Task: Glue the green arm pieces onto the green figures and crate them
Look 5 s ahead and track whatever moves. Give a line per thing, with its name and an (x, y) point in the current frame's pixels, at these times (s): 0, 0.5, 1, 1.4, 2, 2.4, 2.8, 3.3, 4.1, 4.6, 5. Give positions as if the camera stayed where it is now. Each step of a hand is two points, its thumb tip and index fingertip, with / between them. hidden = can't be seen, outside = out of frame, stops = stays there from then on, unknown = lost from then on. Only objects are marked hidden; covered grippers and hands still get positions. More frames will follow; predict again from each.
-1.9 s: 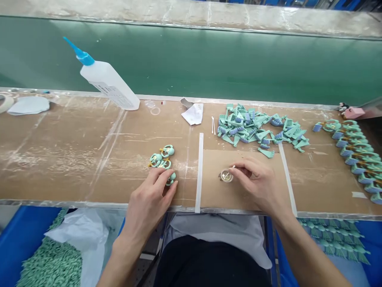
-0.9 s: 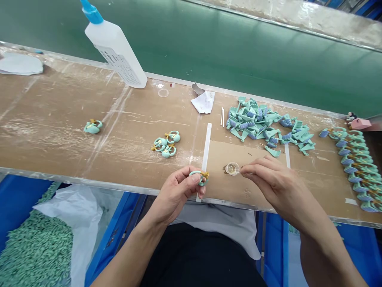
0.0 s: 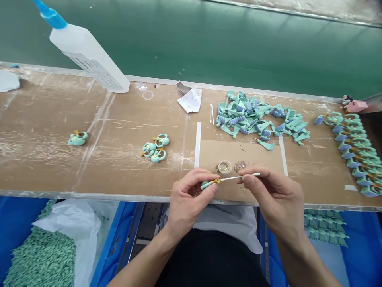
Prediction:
green figure with orange joint: (209, 184) (212, 186) (215, 186) (216, 186) (218, 189) (217, 188) (216, 189) (218, 190) (214, 182) (217, 184) (221, 184)
white cotton swab: (240, 177) (239, 182) (244, 180) (243, 182) (244, 184) (245, 187) (245, 185) (245, 186) (227, 159) stops
green arm piece: (266, 145) (266, 145) (266, 145) (266, 145) (266, 145) (266, 145) (266, 145) (266, 145) (266, 145) (263, 143) (238, 193)
left hand: (220, 185)/(220, 183) (221, 186)/(224, 183) (222, 186)/(225, 186) (224, 186)/(226, 187) (224, 189)/(229, 189) (221, 188)/(228, 188) (222, 190)/(228, 189) (223, 190)/(230, 189) (218, 184)/(224, 182) (222, 188)/(225, 182) (222, 189)/(228, 184)
right hand: (243, 177)/(240, 178) (239, 180)/(239, 189) (247, 178)/(246, 188) (247, 180)/(245, 189) (246, 182)/(246, 192) (249, 184)/(248, 194) (250, 182)/(249, 194) (250, 184)/(249, 195) (274, 142)/(273, 142) (268, 147)/(262, 148) (239, 186)/(234, 190)

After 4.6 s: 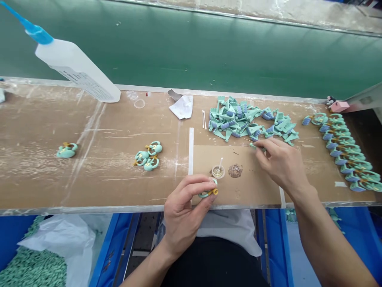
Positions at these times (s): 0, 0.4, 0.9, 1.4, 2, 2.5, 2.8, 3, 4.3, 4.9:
green figure with orange joint: (209, 191) (212, 191) (211, 198) (216, 203) (208, 198) (206, 200) (240, 200) (272, 193) (320, 130) (320, 130)
green figure with orange joint: (151, 163) (151, 163) (151, 163) (151, 163) (151, 163) (151, 163) (151, 163) (151, 163) (151, 165) (176, 183)
green arm piece: (255, 146) (231, 197) (227, 208) (229, 213) (211, 222) (189, 213) (232, 221) (269, 211) (309, 131) (309, 131)
left hand: (214, 194)/(217, 188) (216, 195)/(220, 190) (215, 198)/(221, 193) (213, 201)/(224, 199) (215, 200)/(213, 202) (198, 184)/(208, 182) (217, 188)/(225, 170) (227, 188)/(241, 170) (155, 165)/(151, 160) (174, 180)/(179, 173)
right hand: (259, 150)/(254, 151) (231, 191)/(227, 195) (227, 196)/(226, 206) (227, 195)/(233, 211) (214, 216)/(216, 220) (219, 207)/(217, 203) (233, 206)/(234, 206) (260, 194)/(259, 198) unknown

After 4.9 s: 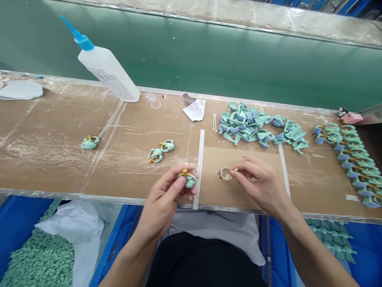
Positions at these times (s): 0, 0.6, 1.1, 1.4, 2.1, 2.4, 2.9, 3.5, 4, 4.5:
green figure with orange joint: (188, 179) (206, 192) (212, 190) (215, 191) (217, 195) stops
white cotton swab: (232, 171) (232, 177) (236, 175) (244, 185) (243, 190) (243, 189) (246, 188) stops
left hand: (187, 176)/(191, 170) (206, 187)/(219, 184) (218, 189)/(225, 188) (222, 193)/(227, 190) (223, 195)/(231, 189) (224, 194)/(231, 191) stops
right hand: (233, 171)/(234, 178) (242, 177)/(235, 182) (244, 177)/(239, 180) (248, 184)/(246, 187) (246, 188)/(247, 197) (248, 187)/(246, 195) (250, 186)/(249, 196) (250, 190)/(247, 199) (251, 190)/(250, 200) (251, 187)/(250, 197)

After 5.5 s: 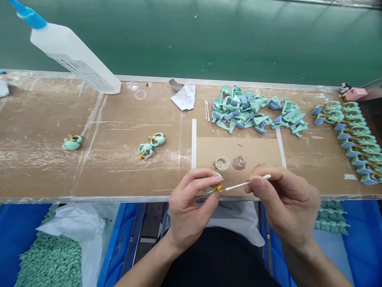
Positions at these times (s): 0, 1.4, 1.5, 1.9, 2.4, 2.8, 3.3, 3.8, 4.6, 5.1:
green figure with orange joint: (213, 189) (208, 181) (208, 181) (206, 180) (219, 180) (218, 184) (224, 190) (225, 191) (221, 196) (247, 194)
white cotton swab: (248, 183) (224, 156) stops
green arm piece: (260, 128) (260, 128) (261, 124) (274, 132) (260, 167) (234, 193) (236, 200) (232, 203) (213, 219) (237, 218)
left hand: (217, 190)/(224, 182) (210, 182)/(215, 179) (211, 182)/(215, 180) (211, 181)/(214, 178) (219, 183)/(227, 178) (222, 185)/(229, 179) (221, 189)/(231, 183) (220, 192)/(233, 187) (214, 195)/(225, 190) (234, 191)/(242, 166)
right hand: (250, 179)/(249, 185) (268, 128)/(268, 129) (260, 128)/(266, 127) (272, 133)/(269, 129) (258, 173)/(259, 165) (235, 186)/(235, 192) (236, 184)/(237, 197) (233, 188)/(237, 201) (227, 200)/(230, 195) (243, 202)/(250, 193)

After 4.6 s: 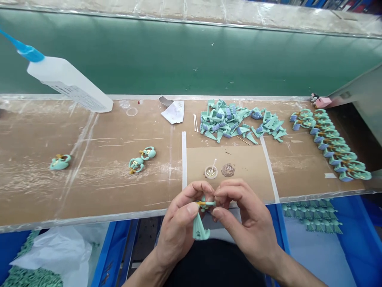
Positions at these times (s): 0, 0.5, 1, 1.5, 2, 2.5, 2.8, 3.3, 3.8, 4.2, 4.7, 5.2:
green figure with orange joint: (206, 204) (227, 201) (288, 167) (313, 129) (311, 132) stops
green figure with orange joint: (136, 165) (136, 165) (136, 165) (136, 165) (136, 165) (136, 165) (136, 165) (136, 165) (135, 165) (137, 172) (158, 181) (177, 189)
white cotton swab: (214, 165) (214, 165) (214, 165) (214, 165) (214, 165) (214, 165) (214, 165) (214, 165) (214, 165) (213, 168) (215, 171) (219, 175)
green arm piece: (199, 227) (221, 225) (277, 178) (301, 132) stops
thin wooden toothpick: (244, 140) (244, 140) (244, 140) (244, 140) (243, 138) (245, 134) (207, 117) (183, 97) (187, 105) stops
left hand: (199, 204)/(212, 198) (218, 198)/(226, 174) (239, 197)/(247, 170) (233, 211)/(239, 184) (233, 215)/(236, 188) (224, 220)/(228, 190) (220, 230)/(225, 195) (166, 200)/(174, 182) (138, 165)/(137, 162) (144, 174)/(133, 169) (158, 181)/(157, 175) (186, 192)/(186, 179)
right hand: (214, 208)/(215, 202) (230, 208)/(234, 199) (288, 167)/(283, 168) (313, 126)/(308, 127) (251, 139)/(249, 142) (248, 136)/(250, 140) (213, 117)/(215, 120) (190, 97)/(188, 100) (228, 156)/(227, 154) (212, 165)/(213, 170) (215, 171)/(216, 178) (220, 174)/(218, 180)

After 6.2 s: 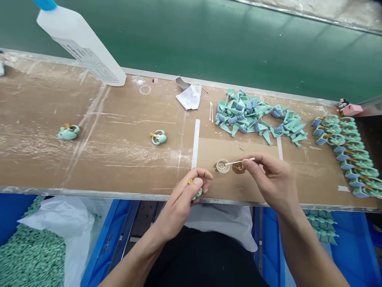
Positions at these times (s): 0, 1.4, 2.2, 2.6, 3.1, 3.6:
green figure with orange joint: (196, 188) (212, 186) (217, 186) stops
white cotton swab: (238, 162) (240, 184) (249, 182) (245, 184) stops
left hand: (204, 177)/(212, 180) (220, 186)/(226, 180) (222, 187)/(228, 183) (224, 188)/(229, 184) stops
right hand: (244, 162)/(241, 166) (241, 185)/(241, 191) (251, 181)/(251, 189) (247, 183)/(246, 192) stops

